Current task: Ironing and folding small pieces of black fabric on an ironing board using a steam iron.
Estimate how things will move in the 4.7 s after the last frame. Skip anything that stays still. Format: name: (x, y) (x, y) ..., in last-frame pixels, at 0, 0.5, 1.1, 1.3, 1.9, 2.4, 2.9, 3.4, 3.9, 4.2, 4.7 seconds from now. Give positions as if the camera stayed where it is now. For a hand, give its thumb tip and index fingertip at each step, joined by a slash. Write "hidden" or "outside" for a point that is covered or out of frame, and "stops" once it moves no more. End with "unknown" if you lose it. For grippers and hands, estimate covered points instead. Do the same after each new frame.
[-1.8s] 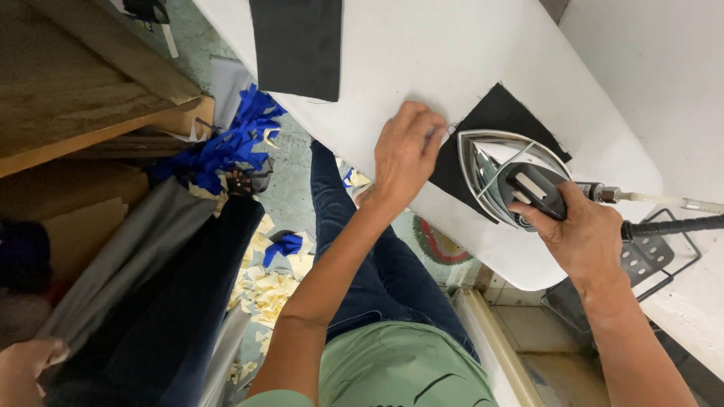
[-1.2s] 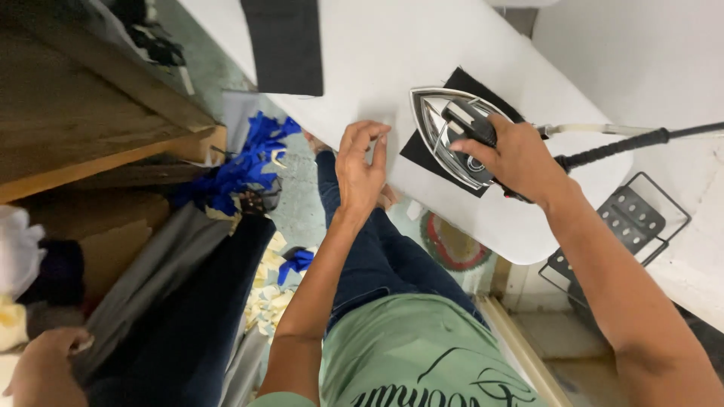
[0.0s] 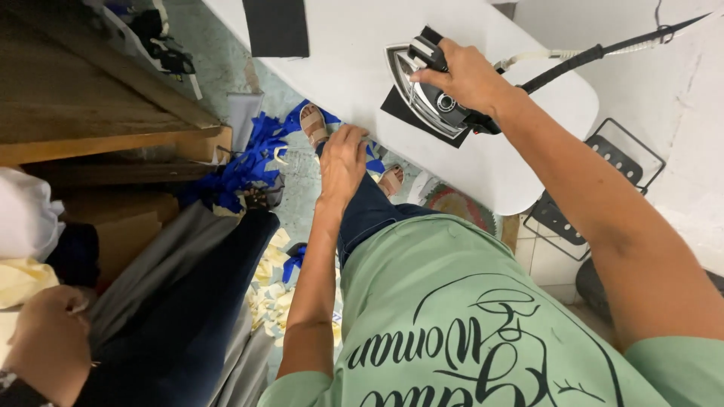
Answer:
steam iron with black handle: (434, 93) (434, 99) (432, 99) (431, 96) (438, 99) (439, 97) (439, 98) (445, 102) (450, 102) (453, 104) (469, 114)
square black fabric piece: (419, 99) (419, 99) (419, 99) (419, 99) (419, 99) (419, 99) (419, 99) (419, 99) (419, 99) (428, 82) (439, 84)
left hand: (358, 144)/(365, 136) (343, 135)/(347, 99) (349, 138)/(348, 97) (344, 136)/(348, 98) (341, 138)/(349, 98) (338, 139)/(349, 97) (335, 139)/(349, 98) (344, 135)/(354, 105) (378, 92)/(388, 76) (401, 72)/(412, 63) (400, 68)/(407, 67)
right hand: (411, 77)/(442, 74) (407, 78)/(434, 79) (405, 70)/(435, 68) (408, 65)/(441, 75) (418, 68)/(452, 72) (419, 66)/(454, 73) (422, 66)/(457, 75) (430, 75)/(461, 80) (439, 79)/(471, 83) (442, 82)/(475, 84) (464, 95)/(494, 101)

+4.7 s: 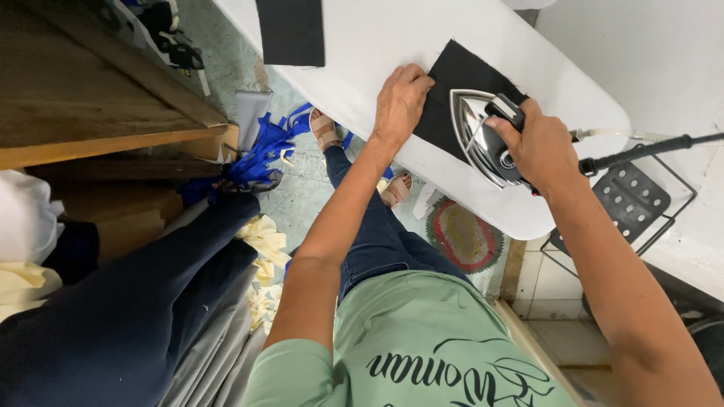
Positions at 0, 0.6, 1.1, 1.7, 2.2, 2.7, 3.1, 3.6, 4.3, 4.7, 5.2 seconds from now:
steam iron with black handle: (496, 138) (522, 165) (511, 155) (504, 155) (537, 173) (573, 171) (576, 179) stops
square black fabric piece: (462, 99) (466, 94) (470, 90) (482, 104) (479, 106) (509, 108) (562, 136) (539, 142) (504, 27) (443, 67) (451, 63)
left hand: (423, 83)/(430, 83) (427, 82)/(431, 80) (426, 81)/(432, 81) (439, 92)/(431, 67) (435, 90)/(429, 61) (455, 94)/(449, 87) (470, 138)/(471, 124) (424, 148)/(415, 142) (418, 30)/(438, 35) (390, 85)/(406, 85) (439, 106)/(454, 105)
right hand: (493, 118)/(523, 125) (523, 151)/(551, 154) (513, 138)/(541, 144) (510, 142)/(540, 145) (560, 147)/(579, 167) (597, 151)/(642, 135) (539, 167)/(510, 121) (496, 180)/(512, 155) (510, 70)/(499, 67) (467, 123)/(453, 109) (475, 132)/(470, 112)

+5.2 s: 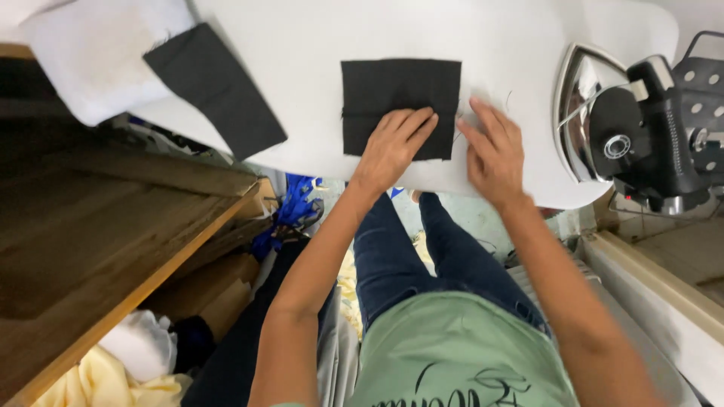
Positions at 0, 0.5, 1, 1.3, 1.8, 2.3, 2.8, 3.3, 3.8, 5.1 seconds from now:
steam iron with black handle: (624, 127) (624, 127) (624, 127) (624, 127) (624, 127) (624, 127) (624, 127) (618, 123) (527, 150) (499, 132)
left hand: (420, 127)/(435, 118) (428, 124)/(446, 107) (431, 121)/(448, 105) (433, 124)/(447, 111) (433, 128)/(445, 111) (418, 129)/(428, 112) (421, 130)/(435, 110) (418, 133)/(431, 114) (417, 132)/(431, 114) (400, 114)/(394, 102)
right hand: (471, 134)/(455, 120) (454, 141)/(452, 125) (467, 131)/(458, 116) (467, 132)/(453, 120) (447, 135)/(444, 114) (444, 133)/(437, 112) (510, 129)/(508, 118) (613, 106)/(643, 125) (515, 161)/(534, 147) (482, 154)/(524, 138)

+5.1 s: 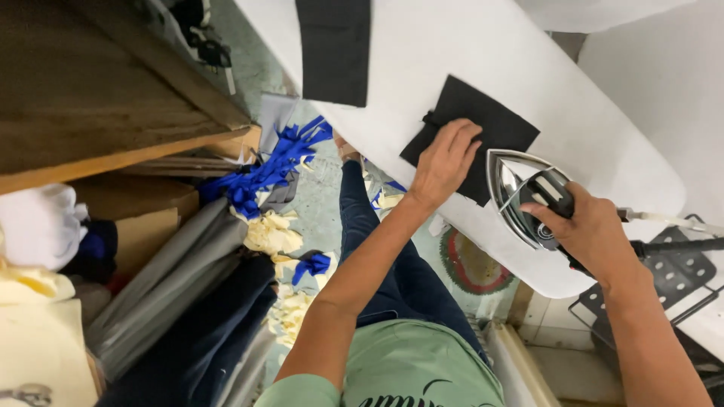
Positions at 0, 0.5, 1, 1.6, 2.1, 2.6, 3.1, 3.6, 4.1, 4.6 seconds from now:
steam iron with black handle: (535, 201) (530, 193) (528, 190) (528, 190) (526, 185) (516, 183) (495, 174) (492, 178) (482, 165) (480, 161)
square black fabric piece: (471, 138) (465, 134) (467, 137) (467, 135) (469, 132) (475, 138) (462, 149) (461, 147) (452, 142) (444, 184)
left hand: (474, 140)/(477, 128) (458, 130)/(426, 119) (456, 129)/(436, 129) (455, 130)/(431, 112) (438, 122)/(421, 113) (439, 119)/(419, 103) (437, 116)/(420, 104) (430, 113)/(418, 96) (423, 108)/(417, 102) (386, 145)/(367, 114)
right hand: (525, 210)/(561, 216) (524, 201)/(559, 208) (523, 199)/(554, 204) (524, 202)/(555, 203) (515, 197)/(544, 188) (508, 202)/(532, 169) (480, 177)/(518, 166) (477, 167)/(516, 173) (464, 166)/(509, 158) (464, 165)/(501, 147)

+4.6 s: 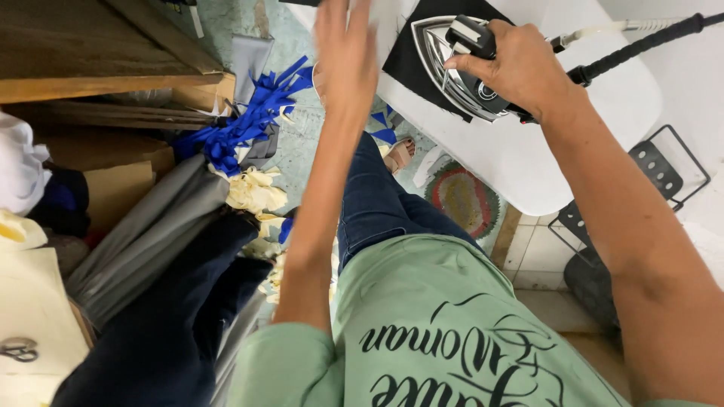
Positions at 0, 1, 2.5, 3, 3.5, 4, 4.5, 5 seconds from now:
steam iron with black handle: (466, 66) (457, 67) (462, 68) (466, 68) (498, 97) (480, 80) (443, 55) (461, 72)
left hand: (370, 47)/(348, 10) (374, 238)/(342, 205) (404, 65)/(350, 50) (405, 65)/(349, 48) (401, 66)/(350, 46) (401, 66)/(348, 48) (377, 61)/(349, 49) (364, 165)/(338, 151)
right hand: (450, 68)/(488, 50) (431, 53)/(477, 27) (442, 40)/(478, 32) (443, 43)/outside (481, 82)/(518, 87) (466, 68)/(504, 70) (423, 23)/(459, 35) (445, 45)/(485, 57)

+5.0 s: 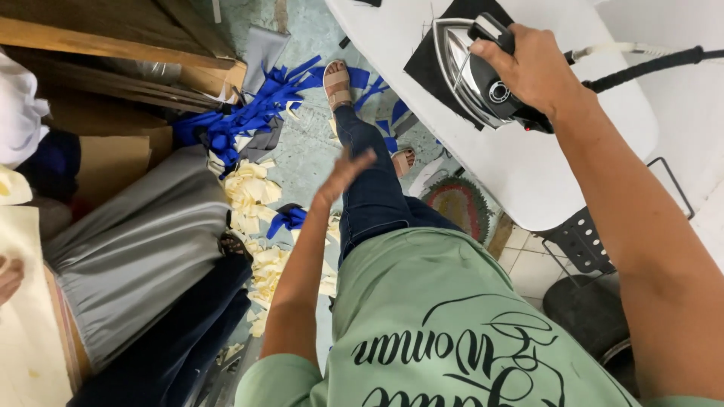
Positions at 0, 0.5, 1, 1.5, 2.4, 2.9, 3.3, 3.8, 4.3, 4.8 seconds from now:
steam iron with black handle: (484, 72) (493, 79) (496, 81) (507, 95) (526, 121) (519, 116) (479, 76) (469, 51) (458, 52) (483, 69)
left hand: (375, 155)/(348, 141) (398, 191)/(356, 152) (393, 187)/(354, 148) (393, 188)/(353, 148) (397, 187)/(358, 147) (403, 182)/(362, 142) (399, 183)/(360, 143) (380, 172)/(347, 155) outside outside
right hand: (473, 43)/(508, 62) (486, 56)/(516, 72) (492, 57)/(520, 75) unknown

